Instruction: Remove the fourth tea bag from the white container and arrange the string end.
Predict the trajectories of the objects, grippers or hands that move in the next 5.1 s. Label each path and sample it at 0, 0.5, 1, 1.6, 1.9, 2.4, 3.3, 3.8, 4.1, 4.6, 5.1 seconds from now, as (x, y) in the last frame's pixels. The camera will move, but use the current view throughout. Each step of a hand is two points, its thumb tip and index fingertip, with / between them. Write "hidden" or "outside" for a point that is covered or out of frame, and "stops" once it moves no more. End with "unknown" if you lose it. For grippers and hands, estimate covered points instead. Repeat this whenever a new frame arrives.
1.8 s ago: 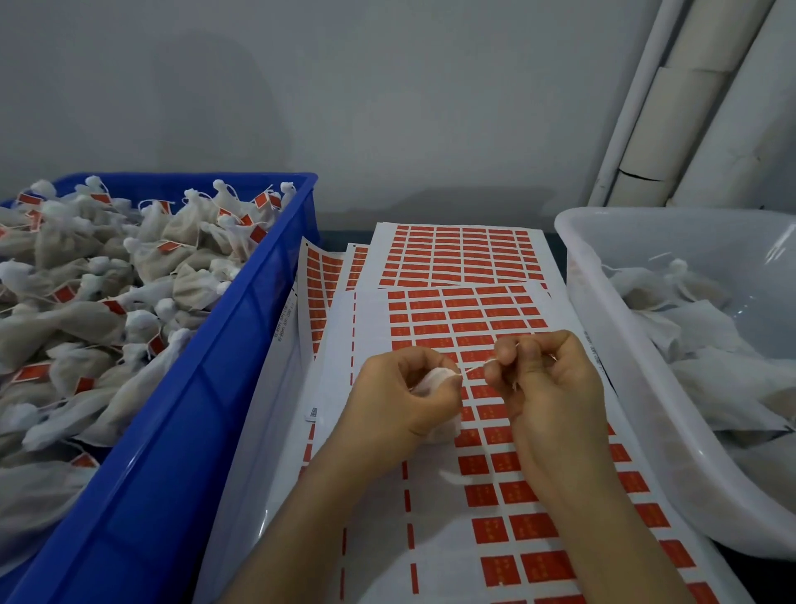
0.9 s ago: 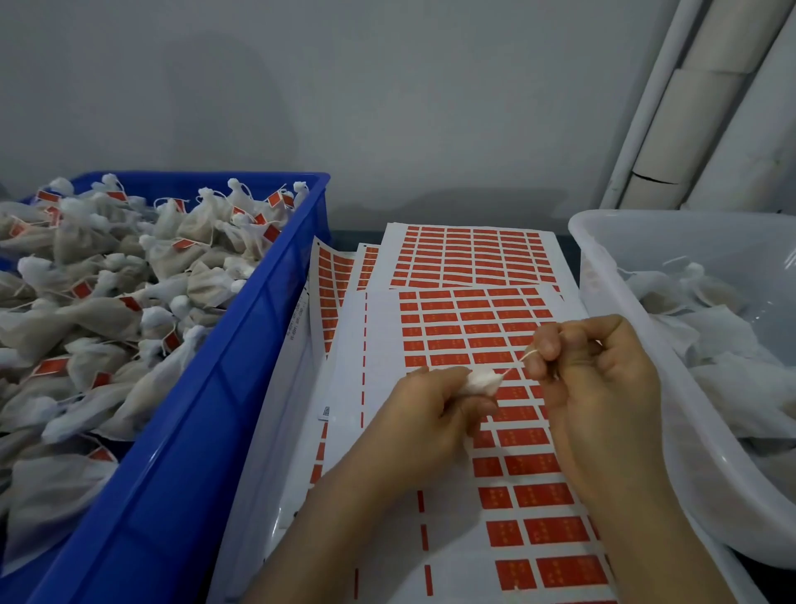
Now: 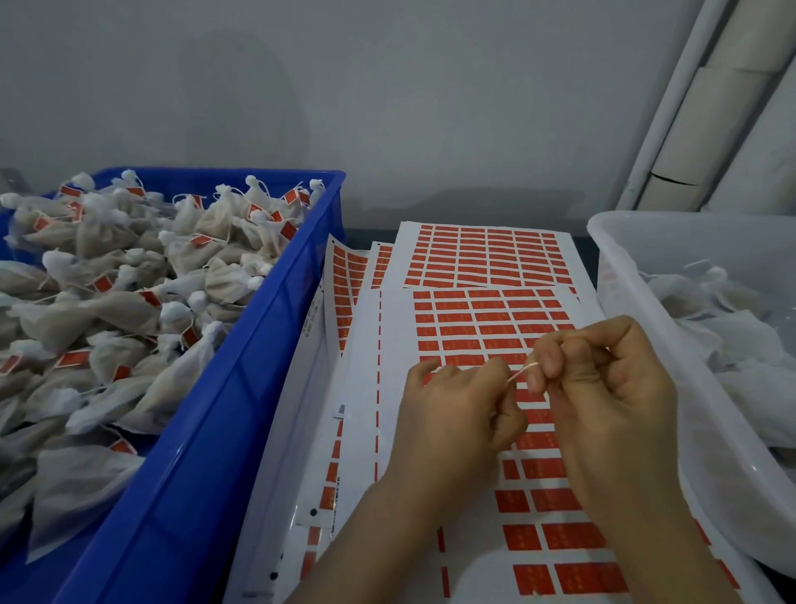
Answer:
white drawstring tea bag: (474, 393) (464, 394) (469, 371) (449, 415) (444, 382) (454, 418) (463, 395) (464, 398) (465, 413) (461, 424) (455, 414)
left hand: (516, 384)/(514, 399) (488, 366)/(473, 334) (464, 348)/(489, 388) (465, 364)/(463, 388) (448, 381)/(436, 349) (462, 405)/(458, 363) (450, 347)/(464, 352) (451, 340)/(468, 340) (462, 355)/(485, 349) (452, 384)/(464, 379) (450, 362)/(454, 375)
right hand: (567, 339)/(551, 348) (487, 370)/(498, 362) (474, 379)/(477, 378) (468, 398)/(465, 387) (462, 402)/(458, 395) (455, 393)/(453, 373) (462, 397)/(467, 387) (470, 383)/(473, 379) (479, 371)/(476, 378) (474, 389)/(473, 397) (466, 392)/(472, 396)

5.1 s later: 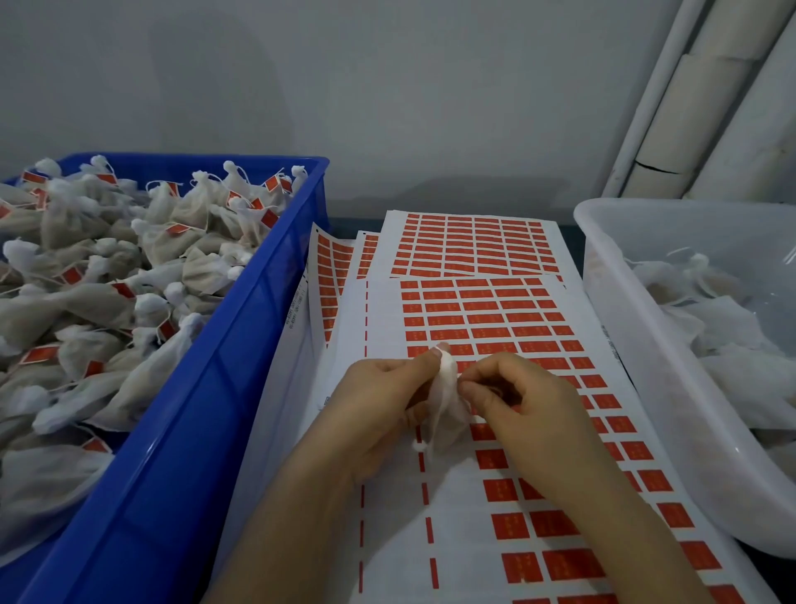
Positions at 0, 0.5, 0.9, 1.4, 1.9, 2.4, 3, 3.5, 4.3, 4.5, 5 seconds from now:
white drawstring tea bag: (443, 403) (436, 383) (435, 383) (453, 385) (450, 413) (466, 425) (452, 417) (464, 429) (473, 413) (471, 419) (475, 439)
left hand: (437, 351)/(441, 364) (417, 337)/(415, 351) (419, 331)/(419, 338) (440, 329)/(458, 336) (449, 338)/(459, 361) (477, 369)/(484, 373) (453, 334)/(467, 344) (461, 348)/(474, 352) (513, 391)/(489, 340) (509, 393)/(493, 346) (512, 398)/(500, 365)
right hand: (453, 381)/(459, 385) (429, 414)/(426, 406) (434, 400)/(442, 393) (479, 361)/(473, 356) (469, 366)/(469, 359) (469, 361)/(451, 360) (477, 356)/(465, 362) (477, 371)/(450, 360) (510, 338)/(502, 339) (529, 332)/(520, 334) (545, 333)/(537, 330)

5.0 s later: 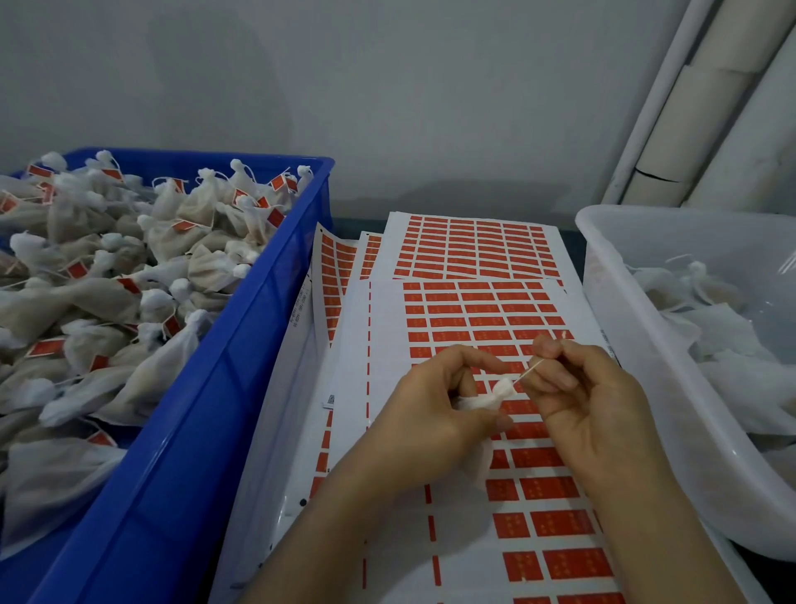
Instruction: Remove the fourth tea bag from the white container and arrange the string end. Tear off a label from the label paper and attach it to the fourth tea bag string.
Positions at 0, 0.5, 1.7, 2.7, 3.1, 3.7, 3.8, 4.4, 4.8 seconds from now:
white drawstring tea bag: (478, 438) (469, 461) (367, 453) (381, 421) (382, 431) (389, 423) stops
small red label: hidden hidden (422, 379) (422, 379) (422, 379) (435, 354) (435, 355) (434, 348) (446, 347)
sheet of red labels: (498, 425) (498, 425) (498, 425) (480, 412) (479, 407) (487, 402) (486, 402) (483, 399) (479, 401)
left hand: (514, 399)/(503, 365) (497, 373)/(508, 405) (371, 359)/(369, 365) (395, 327)/(395, 340) (399, 347)/(407, 354) (398, 338)/(409, 345) (400, 336)/(412, 347) (404, 335)/(417, 345) (400, 331)/(411, 347)
right hand: (547, 336)/(539, 332) (528, 345)/(520, 354) (411, 405)/(440, 347) (405, 398)/(440, 341) (419, 384)/(436, 339) (422, 374)/(438, 348) (423, 373)/(437, 351) (431, 353)/(444, 367) (455, 344)/(459, 351)

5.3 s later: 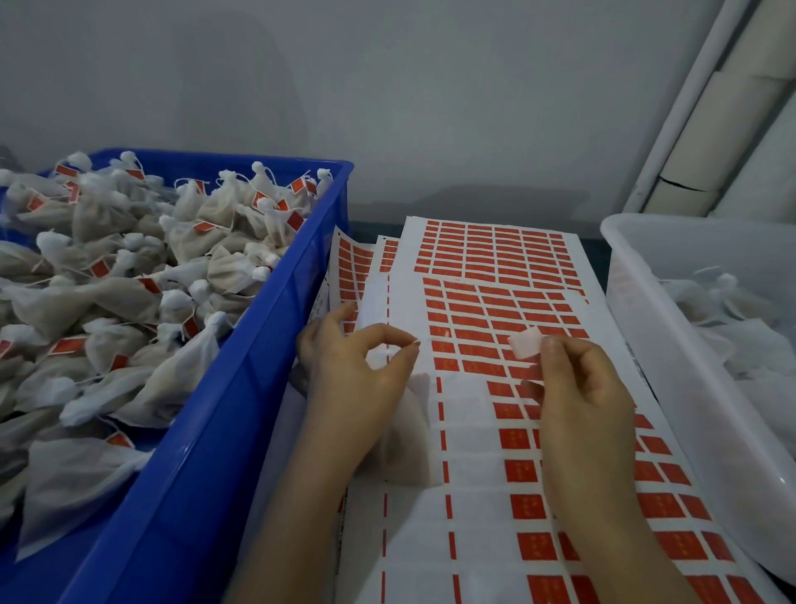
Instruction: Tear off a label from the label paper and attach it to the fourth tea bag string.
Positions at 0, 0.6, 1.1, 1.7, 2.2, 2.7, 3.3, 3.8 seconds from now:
white drawstring tea bag: (400, 442) (440, 421) (480, 441) (484, 448) (485, 456) (489, 463) (480, 468) (490, 463)
small red label: (526, 344) (539, 344) (525, 353) (519, 355) (529, 360) (539, 351) (515, 355) (526, 351)
left hand: (417, 342)/(413, 345) (451, 325)/(463, 313) (493, 338)/(508, 319) (504, 347)/(520, 338) (508, 353)/(532, 349) (546, 362)/(544, 347) (519, 366)/(526, 358) (527, 364)/(502, 345)
right hand: (552, 340)/(532, 347) (545, 348)/(539, 330) (538, 352)/(544, 308) (527, 361)/(540, 316) (527, 357)/(539, 317) (539, 352)/(549, 322) (516, 343)/(524, 351) (546, 351)/(536, 353)

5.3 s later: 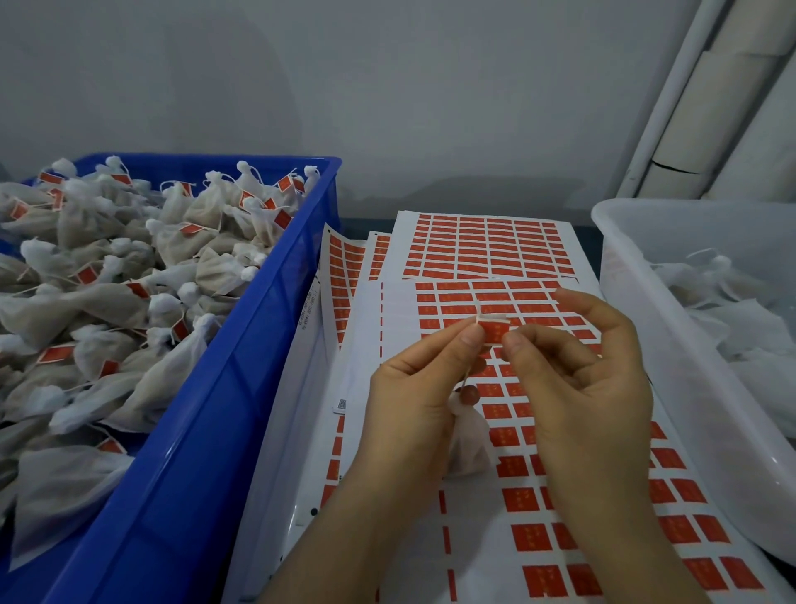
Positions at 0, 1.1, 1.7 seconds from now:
small red label: (493, 331) (494, 331) (469, 351)
left hand: (474, 331)/(490, 319) (480, 335)/(495, 324) (467, 341)/(479, 347)
right hand: (512, 345)/(553, 299) (504, 346)/(505, 336) (488, 358)/(484, 348)

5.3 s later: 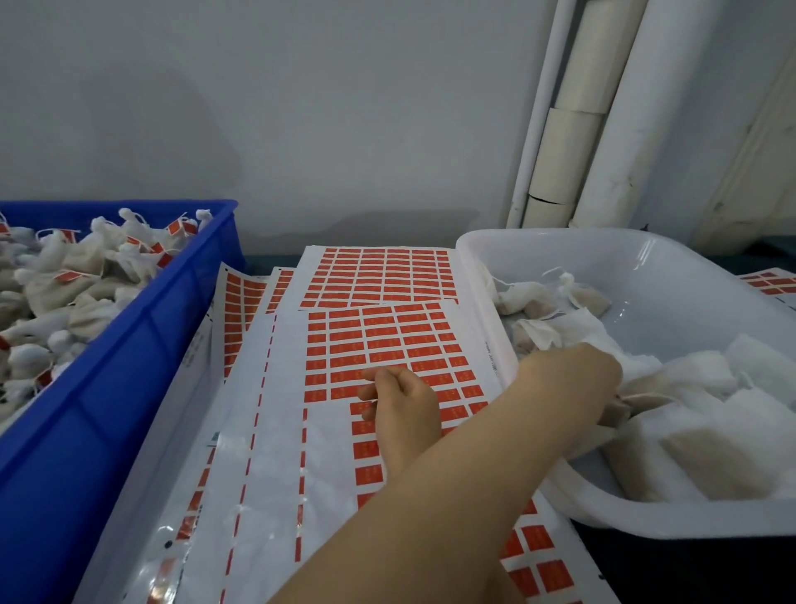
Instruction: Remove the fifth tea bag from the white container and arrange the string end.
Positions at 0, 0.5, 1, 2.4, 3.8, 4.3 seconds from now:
white drawstring tea bag: hidden (607, 331) (381, 334) (314, 410) (306, 410) (308, 412)
right hand: (382, 361)/(365, 368) (382, 358)/(368, 359) (392, 367)/(377, 369) (348, 359)/(349, 344) (371, 360)/(370, 359) (381, 355)/(380, 357)

